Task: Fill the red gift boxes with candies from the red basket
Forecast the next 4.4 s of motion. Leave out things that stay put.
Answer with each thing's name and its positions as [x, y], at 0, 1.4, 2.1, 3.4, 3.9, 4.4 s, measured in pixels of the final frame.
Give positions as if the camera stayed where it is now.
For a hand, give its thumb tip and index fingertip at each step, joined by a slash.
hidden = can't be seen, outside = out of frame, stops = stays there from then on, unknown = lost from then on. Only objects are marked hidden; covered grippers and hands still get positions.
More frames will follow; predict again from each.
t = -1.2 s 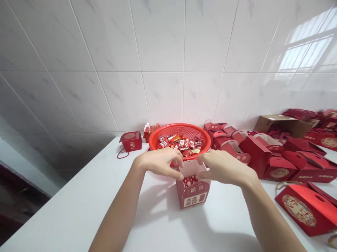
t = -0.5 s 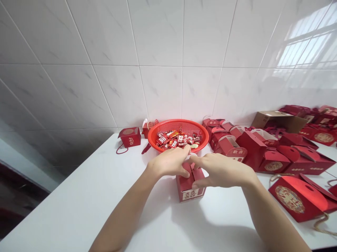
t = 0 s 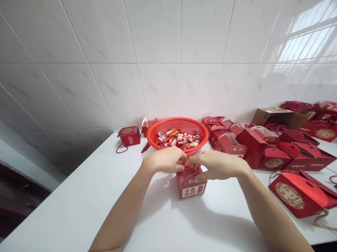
pinkish-red gift box with arched flap and cream label: [191, 182] [244, 177] [245, 168] stops
left hand: [182, 169]/[181, 171] [244, 184]/[237, 171] [247, 182]/[224, 148] [171, 125]/[172, 124] unknown
right hand: [195, 179]/[192, 174] [197, 235]/[187, 233] [194, 224]/[189, 222] [174, 245]/[174, 233] [150, 225]/[152, 223] [152, 212]/[156, 213]

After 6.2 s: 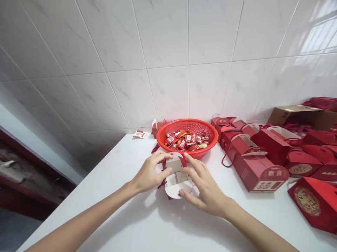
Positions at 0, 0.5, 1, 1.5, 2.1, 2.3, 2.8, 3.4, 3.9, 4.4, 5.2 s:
small red gift box with gold emblem and red cord: [177, 179] [176, 178] [175, 182] [187, 177] [192, 176] stops
left hand: [170, 168]/[174, 160] [155, 182]/[169, 164] [159, 187]/[172, 163] [178, 186]/[179, 164] [173, 143]/[175, 145] [180, 151]/[181, 142] [180, 150]/[183, 147] [181, 138]/[185, 137] [190, 145]/[184, 145] [189, 138]/[191, 136] [192, 136]/[193, 133]
right hand: [181, 190]/[180, 174] [179, 197]/[185, 164] [184, 200]/[182, 167] [199, 177]/[198, 165] [209, 156]/[206, 161] [206, 157]/[205, 163] [204, 160]/[204, 167] stops

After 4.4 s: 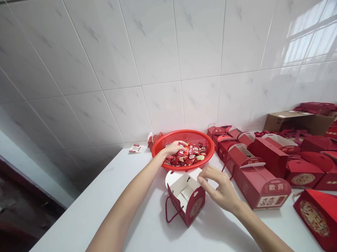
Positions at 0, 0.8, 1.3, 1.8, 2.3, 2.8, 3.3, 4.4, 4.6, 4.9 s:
small red gift box with gold emblem and red cord: [186, 197] [187, 197] [187, 197] [187, 197] [183, 207] [182, 204] [179, 207] [180, 210] [180, 204] [177, 204]
handful of red and white wrapped candies: [182, 147] [182, 147] [194, 153] [188, 139] [178, 202] [175, 206] [175, 206] hidden hidden hidden
left hand: [185, 150]/[188, 148] [188, 148]/[189, 146] [192, 157]/[200, 158] [195, 145]/[197, 141] [185, 198]/[194, 183] [163, 199]/[166, 184] [159, 196]/[167, 179] [177, 210]/[176, 195] [175, 203]/[175, 190] [174, 202]/[175, 189]
right hand: [199, 178]/[201, 186] [200, 177]/[202, 186] [199, 176]/[202, 186] [198, 180]/[199, 189] [192, 199]/[191, 181] [191, 200]/[192, 179] [188, 222]/[181, 190] [185, 194]/[184, 184] [184, 195]/[185, 179] [171, 219]/[178, 178]

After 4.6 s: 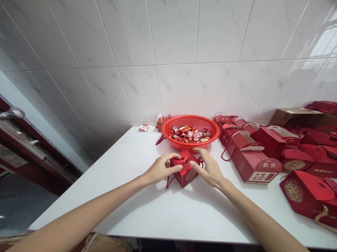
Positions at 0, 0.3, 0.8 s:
right hand: [190, 162]/[191, 152] [178, 178]/[184, 151] [178, 175]/[183, 158]

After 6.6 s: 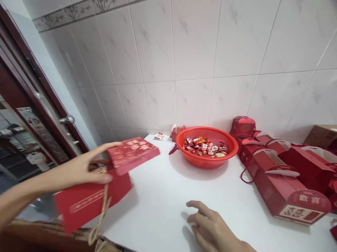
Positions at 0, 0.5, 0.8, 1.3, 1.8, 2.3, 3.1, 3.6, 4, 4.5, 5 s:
flat red floral gift box: hidden [183, 162] [192, 178] [179, 177] [198, 171] [211, 186] [211, 192] [204, 192] stops
red gift box with cream label and twine handle: hidden [156, 183] [156, 195] [155, 176] [165, 167] [166, 160] [164, 156] stops
right hand: [195, 227]/[187, 226] [198, 199]/[203, 172] [209, 184]/[214, 165] [217, 183]/[211, 178] [219, 194]/[209, 187] [231, 175]/[232, 190] [230, 181]/[221, 169] [229, 180]/[217, 173] [234, 185]/[222, 170] [234, 184]/[224, 172] [233, 180]/[223, 173]

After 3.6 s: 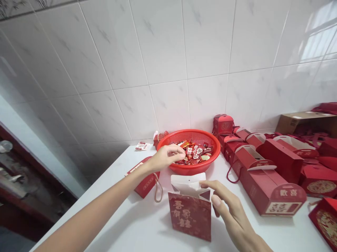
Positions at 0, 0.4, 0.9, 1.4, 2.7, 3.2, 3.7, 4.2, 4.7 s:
bunch of red wrapped candies: hidden hidden hidden hidden [179, 144] [184, 161] [182, 147] [214, 167] [219, 167]
left hand: [185, 158]/[186, 161] [185, 167]/[187, 161] [185, 168]/[188, 163] unknown
right hand: [212, 195]/[200, 187] [217, 201]/[204, 183] [218, 199]/[207, 185] [217, 192]/[207, 185] [214, 171]/[211, 168] [209, 165]/[207, 162] [209, 167]/[207, 167] [210, 163]/[209, 165] [216, 161]/[214, 164]

